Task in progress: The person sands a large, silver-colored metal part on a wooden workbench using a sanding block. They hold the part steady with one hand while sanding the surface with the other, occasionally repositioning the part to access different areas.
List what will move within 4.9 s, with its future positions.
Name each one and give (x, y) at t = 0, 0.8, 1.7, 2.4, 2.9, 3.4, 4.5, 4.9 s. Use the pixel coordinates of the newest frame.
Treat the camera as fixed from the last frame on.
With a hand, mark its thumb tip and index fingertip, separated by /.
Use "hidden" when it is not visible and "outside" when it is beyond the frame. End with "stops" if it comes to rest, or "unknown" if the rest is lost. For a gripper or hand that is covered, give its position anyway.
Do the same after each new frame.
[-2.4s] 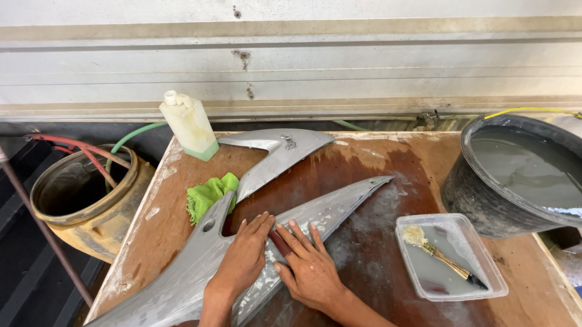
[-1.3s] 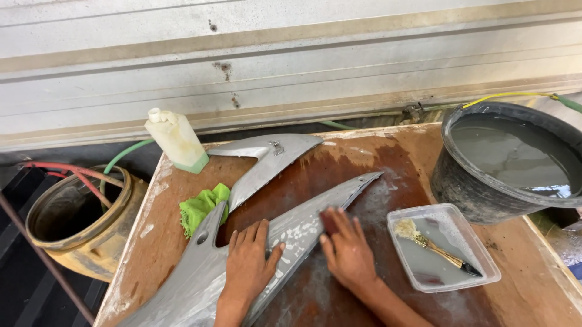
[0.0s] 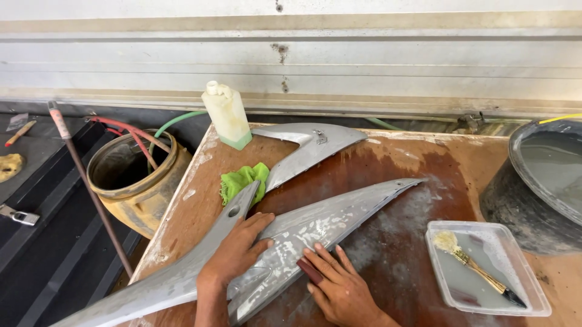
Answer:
large silver fairing panel: (259, 247) (270, 239) (266, 238) (262, 237) (264, 237) (263, 237) (257, 240) (258, 240)
dark red sanding block: (310, 271) (334, 244) (316, 259) (326, 231) (314, 233) (302, 235) (280, 244) (278, 253)
left hand: (269, 244)/(273, 217) (306, 226)/(304, 203) (283, 223)/(297, 207) (279, 220)/(293, 204) (278, 213)/(291, 201) (275, 208)/(285, 192) (265, 205)/(280, 194) (270, 207)/(283, 198)
right hand: (310, 288)/(303, 263) (329, 262)/(330, 248) (312, 278)/(311, 254) (318, 247)/(325, 234) (304, 252)/(313, 235) (290, 255)/(301, 242) (270, 264)/(281, 242) (275, 276)/(274, 247)

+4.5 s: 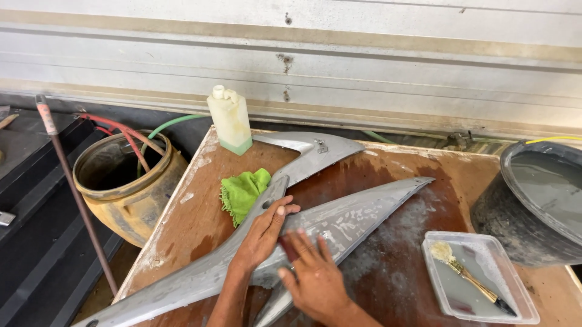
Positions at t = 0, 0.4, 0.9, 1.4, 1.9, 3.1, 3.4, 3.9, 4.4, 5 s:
large silver fairing panel: (268, 243) (269, 243) (275, 241) (282, 236) (285, 233) (289, 233) (288, 233) stops
dark red sanding block: (289, 249) (288, 258) (318, 254) (343, 241) (368, 224) (350, 235) (346, 230) (332, 234) (333, 230) (336, 227)
left hand: (279, 208)/(292, 199) (285, 211)/(294, 202) (306, 233)/(308, 212) (320, 245)/(311, 211) (325, 234)/(314, 208) (315, 228)/(316, 207) (311, 226)/(316, 208) (310, 225)/(316, 209) stops
right hand: (280, 268)/(289, 247) (285, 281)/(283, 252) (314, 276)/(312, 248) (339, 258)/(340, 231) (362, 240)/(362, 248) (348, 252)/(344, 228) (340, 245)/(342, 248) (325, 251)/(331, 256) (324, 247)/(330, 247) (328, 241)/(332, 239)

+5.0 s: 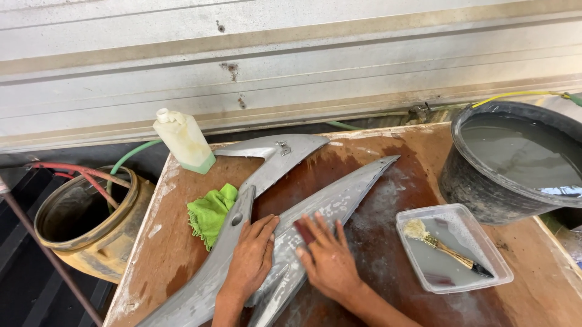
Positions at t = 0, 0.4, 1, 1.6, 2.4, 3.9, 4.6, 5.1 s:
dark red sanding block: (305, 232) (305, 231) (330, 218) (311, 264) (315, 275) (326, 245) (346, 210) (347, 204)
left hand: (272, 239)/(277, 220) (271, 238)/(278, 219) (288, 244)/(278, 219) (279, 238)/(279, 219) stops
right hand: (298, 248)/(304, 244) (301, 250)/(302, 225) (324, 237)/(333, 243) (310, 285)/(304, 258) (314, 295)/(308, 267) (325, 263)/(323, 239) (342, 226)/(345, 210) (339, 220)/(346, 204)

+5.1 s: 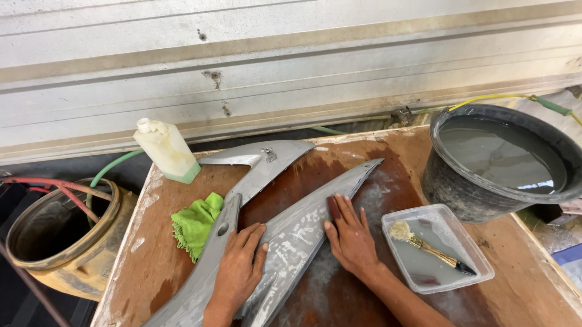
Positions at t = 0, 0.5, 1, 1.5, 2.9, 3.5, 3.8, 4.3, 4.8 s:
large silver fairing panel: (239, 263) (238, 263) (235, 268) (230, 272) (252, 259) (250, 265) (250, 265) (239, 267) (232, 271)
dark red sanding block: (334, 208) (301, 234) (272, 262) (276, 255) (370, 231) (347, 237) (335, 240) (314, 245) (281, 284)
left hand: (266, 246)/(263, 228) (261, 245)/(263, 228) (248, 243)/(253, 225) (240, 242)/(247, 224) (320, 267)/(317, 238) (423, 273)/(407, 263) (422, 271)/(407, 264) (282, 251)/(285, 234) (252, 259)/(250, 244)
right hand: (326, 225)/(333, 208) (298, 253)/(296, 228) (268, 285)/(268, 257) (271, 276)/(278, 258) (369, 246)/(370, 241) (426, 272)/(426, 269) (425, 265)/(430, 269) (316, 267)/(307, 241) (283, 300)/(274, 283)

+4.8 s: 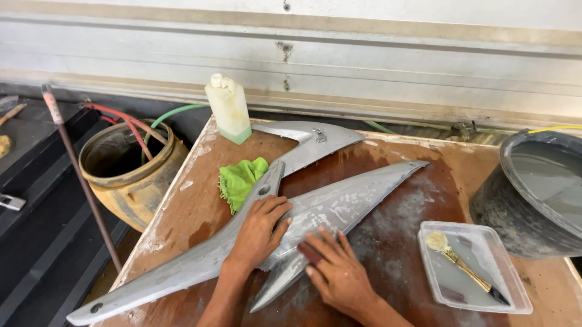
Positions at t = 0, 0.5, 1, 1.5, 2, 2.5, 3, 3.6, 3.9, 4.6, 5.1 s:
large silver fairing panel: (266, 229) (260, 228) (260, 230) (261, 233) (261, 231) (261, 231) (258, 230) stops
dark red sanding block: (310, 253) (301, 245) (283, 263) (283, 264) (276, 273) (265, 293) (295, 250) (275, 260) (297, 246) (292, 246) (287, 244)
left hand: (288, 222)/(289, 208) (284, 218)/(285, 203) (271, 215)/(279, 196) (270, 218)/(279, 200) (272, 216)/(280, 199) (270, 216)/(279, 198) (269, 212)/(273, 195) (265, 207)/(269, 192) (267, 207)/(270, 193) (264, 206)/(269, 194) (254, 201)/(267, 192)
right hand: (309, 267)/(303, 250) (303, 253)/(299, 255) (284, 271)/(283, 275) (283, 272)/(282, 274) (275, 283)/(276, 285) (264, 303)/(259, 301) (298, 260)/(290, 254) (278, 271)/(276, 266) (300, 253)/(298, 256) (295, 257)/(288, 248) (292, 255)/(277, 245)

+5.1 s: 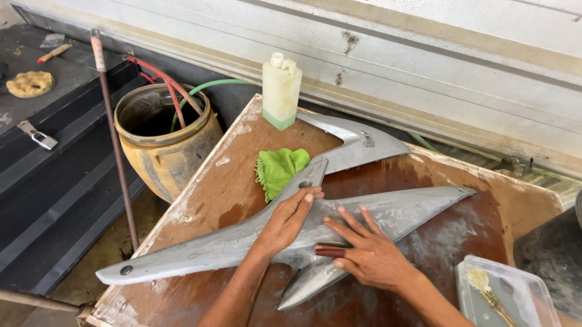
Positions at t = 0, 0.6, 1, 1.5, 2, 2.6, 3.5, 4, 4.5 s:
dark red sanding block: (330, 250) (316, 255) (329, 255) (304, 278) (301, 275) (325, 269) (329, 260) (345, 252) (349, 253)
right hand: (334, 262)/(319, 248) (320, 265)/(309, 254) (334, 266)/(334, 265) (304, 290)/(298, 280) (302, 285)/(314, 298) (321, 280)/(322, 281) (328, 270)/(320, 261) (343, 260)/(339, 263) (345, 259)/(341, 261)

